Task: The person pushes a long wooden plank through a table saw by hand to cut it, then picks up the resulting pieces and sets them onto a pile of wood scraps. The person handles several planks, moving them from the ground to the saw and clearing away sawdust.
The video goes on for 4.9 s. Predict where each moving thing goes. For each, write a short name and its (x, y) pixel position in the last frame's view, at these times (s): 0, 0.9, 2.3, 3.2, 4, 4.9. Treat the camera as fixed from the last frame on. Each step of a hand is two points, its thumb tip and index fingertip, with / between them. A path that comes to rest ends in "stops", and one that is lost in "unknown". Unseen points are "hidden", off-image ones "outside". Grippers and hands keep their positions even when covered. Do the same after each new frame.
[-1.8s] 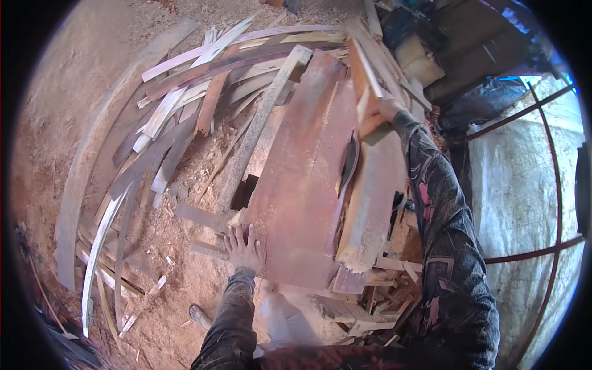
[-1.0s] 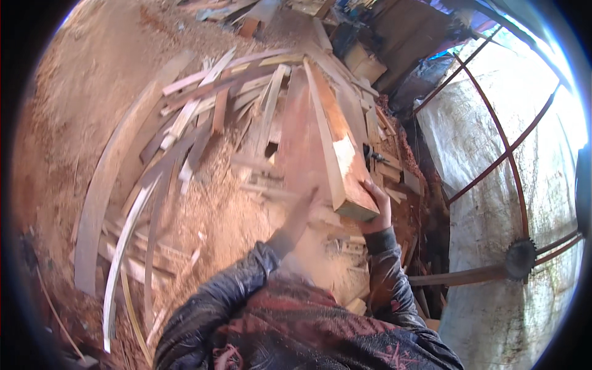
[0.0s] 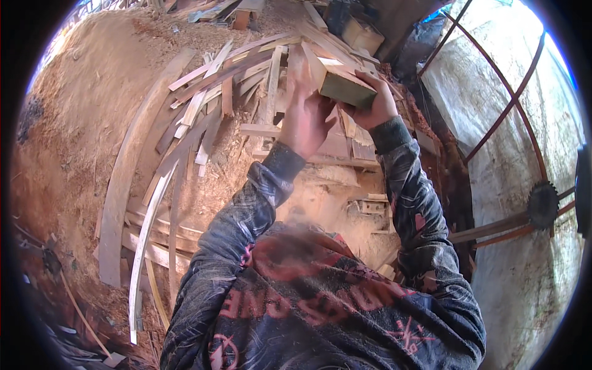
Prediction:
long pale wooden plank: (326, 70) (252, 140) (253, 151) (279, 132) (329, 259) (328, 249)
left hand: (305, 81)/(338, 86) (208, 261)/(196, 251) (225, 290)/(225, 286) (193, 231)/(191, 235) (201, 240)/(200, 240) (337, 238)/(338, 239)
right hand: (360, 75)/(347, 74) (294, 214)/(294, 201) (253, 172)/(249, 172) (271, 125)/(272, 124) (365, 235)/(369, 232) outside

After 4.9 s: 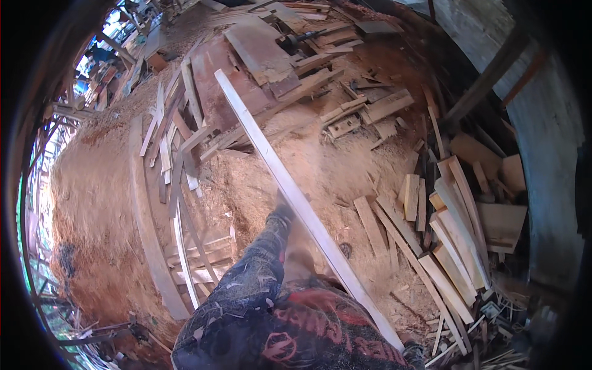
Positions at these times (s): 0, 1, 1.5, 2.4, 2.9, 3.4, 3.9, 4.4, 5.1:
long pale wooden plank: (294, 199) (303, 188) (299, 175) (276, 141) (271, 122) (261, 102) (269, 113) (265, 100) (261, 92)
left hand: (285, 186)/(291, 186) (299, 162)/(284, 158) (288, 141)/(273, 142) (268, 112)/(258, 114) (261, 99)/(245, 104) (254, 89)/(237, 92) (266, 102)/(254, 97) (260, 89)/(248, 86) (254, 78)/(243, 76)
right hand: (394, 334)/(395, 335) (390, 314)/(389, 316) (380, 300)/(382, 305) (360, 270)/(360, 271) (351, 251)/(350, 252) (324, 211)/(326, 211) (321, 198)/(321, 201) (321, 185)/(318, 190) (314, 167)/(311, 173)

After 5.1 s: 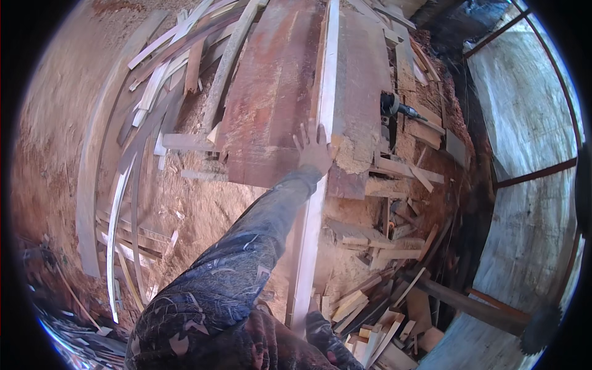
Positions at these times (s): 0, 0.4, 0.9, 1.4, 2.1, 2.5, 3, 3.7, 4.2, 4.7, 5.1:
long pale wooden plank: (321, 166) (318, 164) (307, 168) (305, 165) (302, 176) (294, 208) (298, 204) (302, 193) (283, 172) (304, 179) (307, 172)
left hand: (330, 145)/(320, 125) (329, 134)/(319, 114) (330, 124)/(325, 105) (324, 105)/(317, 88) (324, 111)/(317, 94) (316, 196)/(317, 175) (318, 178)/(320, 159) (321, 161)/(322, 141) unknown
right hand: (305, 292)/(297, 291) (302, 285)/(294, 284) (295, 280)/(288, 279) (294, 263)/(289, 265) (288, 342)/(282, 351) (287, 340)/(279, 346) (287, 333)/(278, 339) (291, 326)/(281, 334) (291, 319)/(281, 327) (290, 312)/(279, 320) (293, 306)/(282, 313)

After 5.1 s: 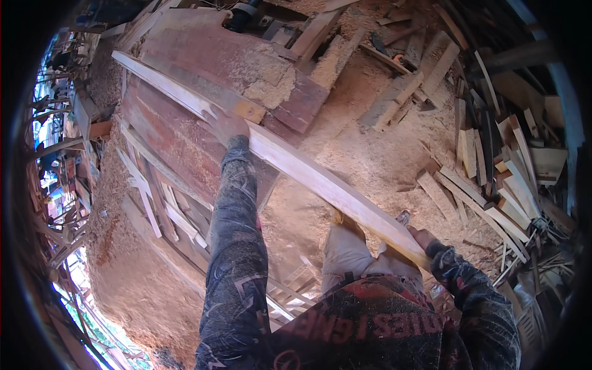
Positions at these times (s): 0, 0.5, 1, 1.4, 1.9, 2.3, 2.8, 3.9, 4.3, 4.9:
long pale wooden plank: (266, 148) (260, 142) (254, 138) (263, 144) (288, 158) (290, 160) (275, 149) (254, 138) (252, 136) (232, 129)
left hand: (225, 111)/(210, 105) (216, 105)/(203, 100) (204, 98)/(193, 91) (208, 99)/(198, 92) (283, 149)/(259, 143) (285, 147)/(261, 141) (265, 134)/(243, 129) (227, 113)/(209, 111) (276, 136)/(252, 129) (245, 124)/(226, 116)
right hand: (408, 227)/(410, 238) (401, 220)/(402, 231) (389, 211)/(392, 223) (412, 220)/(415, 240) (440, 246)/(426, 252) (430, 246)/(420, 247) (421, 240)/(410, 241) (396, 220)/(385, 219) (394, 219)/(385, 220) (372, 204)/(362, 205)

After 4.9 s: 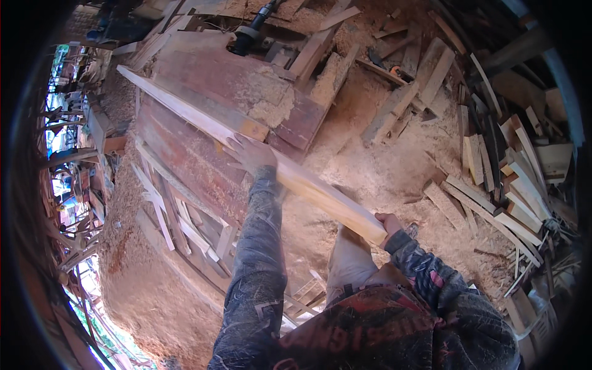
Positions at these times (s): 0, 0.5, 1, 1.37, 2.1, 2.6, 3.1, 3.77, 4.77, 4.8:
long pale wooden plank: (240, 145) (232, 136) (222, 141) (217, 147) (193, 151) (189, 144) (179, 134) (167, 119) (161, 111) (160, 112)
left hand: (253, 141)/(235, 134) (235, 128)/(221, 120) (263, 168)/(247, 163) (353, 309)/(352, 309) (375, 298)/(376, 296) (376, 302)/(376, 300) (369, 294)/(369, 291) (347, 274)/(349, 274) (329, 299)/(332, 296) (328, 298)/(331, 296)
right hand: (375, 215)/(366, 217) (352, 198)/(345, 189) (351, 204)/(332, 190) (347, 193)/(323, 178) (310, 179)/(282, 157) (286, 156)/(257, 141) (271, 145)/(243, 132) (255, 128)/(234, 120) (236, 121)/(209, 107) (235, 122)/(208, 108)

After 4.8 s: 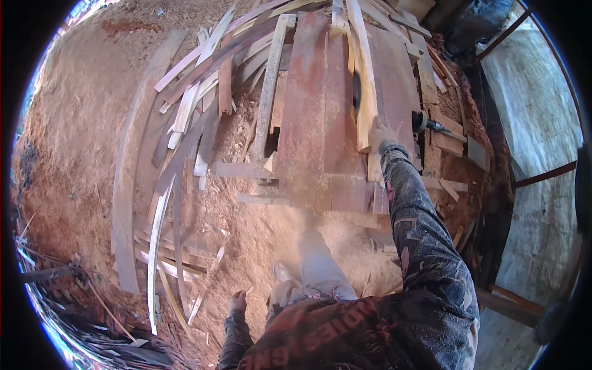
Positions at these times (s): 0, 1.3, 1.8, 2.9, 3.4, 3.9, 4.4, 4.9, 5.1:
long pale wooden plank: (364, 67) (363, 50) (366, 32) (356, 15) (335, 10) (291, 32) (275, 205) (275, 304) (268, 329)
thin wooden offcut strip: (339, 17) (339, 17) (339, 17) (233, 19) (220, 69) stops
left hand: (243, 292)/(242, 291) (244, 232)/(242, 231) (264, 107)/(263, 113) (131, 157)/(128, 160) (248, 295)/(252, 297) (183, 277)/(184, 277) (209, 262)/(211, 249) (276, 327)/(281, 327) (265, 357)/(269, 356)
right hand: (373, 149)/(377, 119) (374, 112)/(373, 87) (380, 77)/(376, 57) (362, 52)/(372, 53) (345, 47)/(353, 46) (315, 83)/(329, 73) (274, 312)/(287, 304) outside outside

